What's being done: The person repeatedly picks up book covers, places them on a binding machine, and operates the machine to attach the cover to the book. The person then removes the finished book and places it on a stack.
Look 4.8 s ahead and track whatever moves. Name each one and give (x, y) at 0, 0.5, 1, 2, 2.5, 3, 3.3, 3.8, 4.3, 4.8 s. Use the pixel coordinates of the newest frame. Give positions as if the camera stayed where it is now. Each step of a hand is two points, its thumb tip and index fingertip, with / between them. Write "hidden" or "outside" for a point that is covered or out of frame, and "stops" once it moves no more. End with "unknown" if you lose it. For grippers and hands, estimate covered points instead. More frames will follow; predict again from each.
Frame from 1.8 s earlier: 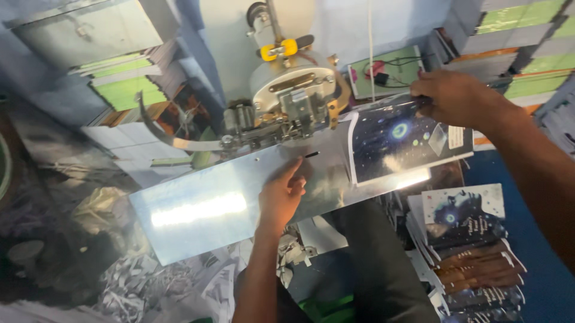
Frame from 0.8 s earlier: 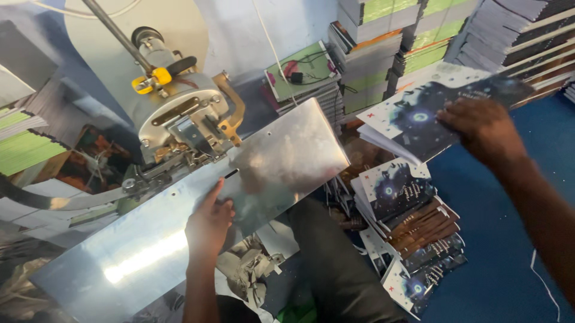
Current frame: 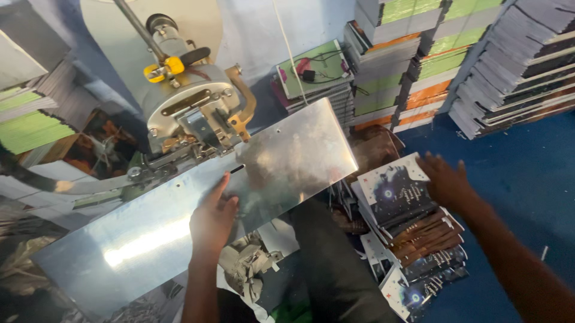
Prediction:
left hand: (235, 200)/(226, 174) (231, 206)/(219, 181) (192, 222)/(185, 228) outside outside outside outside outside outside outside
right hand: (425, 186)/(418, 157) (357, 157)/(350, 128) (269, 195)/(252, 173) (122, 234)/(109, 204) (127, 235)/(108, 206) (127, 234)/(105, 205) (110, 244)/(100, 210) outside outside (101, 303)/(92, 299)

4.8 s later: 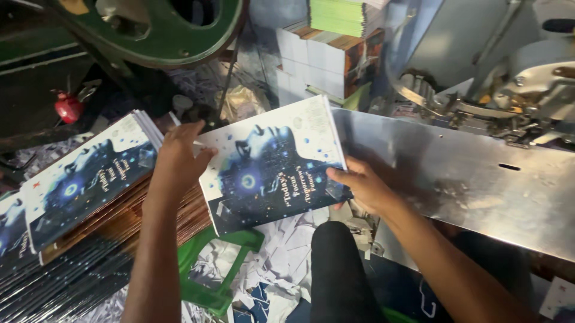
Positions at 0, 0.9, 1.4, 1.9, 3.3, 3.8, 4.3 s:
dark blue and white notebook with face artwork: (272, 166) (342, 157) (328, 147) (321, 131) (360, 151) (387, 158) (424, 170)
left hand: (213, 150)/(200, 122) (265, 138)/(257, 125) (261, 178)/(259, 160) (236, 172)/(234, 155) (297, 110)/(295, 113) (322, 112)/(319, 117) (355, 121)/(349, 125)
right hand: (330, 172)/(320, 163) (385, 174)/(376, 162) (373, 166)/(362, 154) (363, 193)/(362, 166) (409, 141)/(409, 152) (440, 144)/(440, 156) (485, 154)/(486, 165)

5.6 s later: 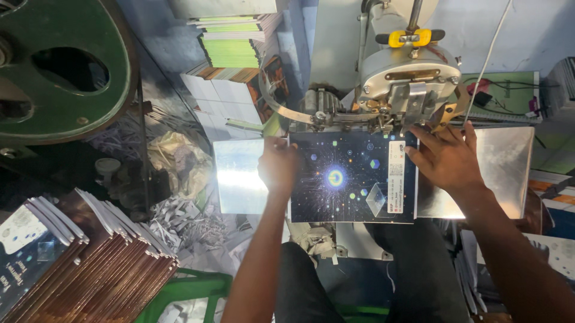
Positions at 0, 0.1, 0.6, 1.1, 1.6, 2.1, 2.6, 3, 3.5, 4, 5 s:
dark blue and white notebook with face artwork: (352, 178) (353, 178) (387, 177) (399, 179) (419, 176) (440, 176) (449, 178) (449, 179) (541, 178) outside (516, 252)
left hand: (293, 146)/(284, 144) (294, 147)/(290, 143) (327, 155)/(329, 143) (335, 157)/(339, 144) (353, 160)/(359, 141) (370, 162)/(377, 141) (377, 162)/(383, 144) (375, 168)/(372, 149) (371, 173)/(372, 159) (372, 173)/(371, 162) (375, 175)/(374, 170)
right hand: (408, 154)/(412, 128) (409, 154)/(414, 128) (448, 155)/(454, 129) (460, 155)/(467, 130) (414, 147)/(419, 126) (416, 151)/(423, 125) (425, 153)/(431, 128) (451, 164)/(446, 133) (547, 163)/(529, 138) outside (560, 295)/(561, 259)

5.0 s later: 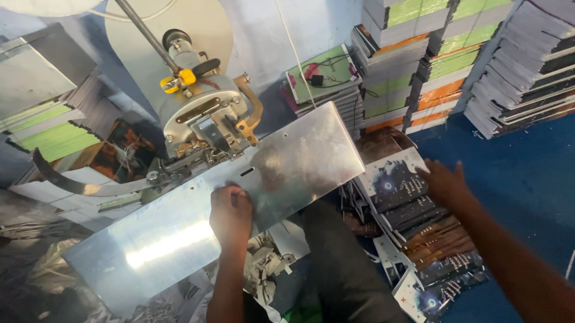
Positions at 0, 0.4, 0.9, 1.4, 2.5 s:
left hand: (242, 194)/(238, 190) (242, 196)/(236, 191) (225, 208)/(217, 211) (178, 241)/(172, 236) outside
right hand: (429, 195)/(417, 169) (387, 144)/(381, 126) (298, 175)/(282, 159) (212, 217)/(193, 208) (166, 234)/(140, 210)

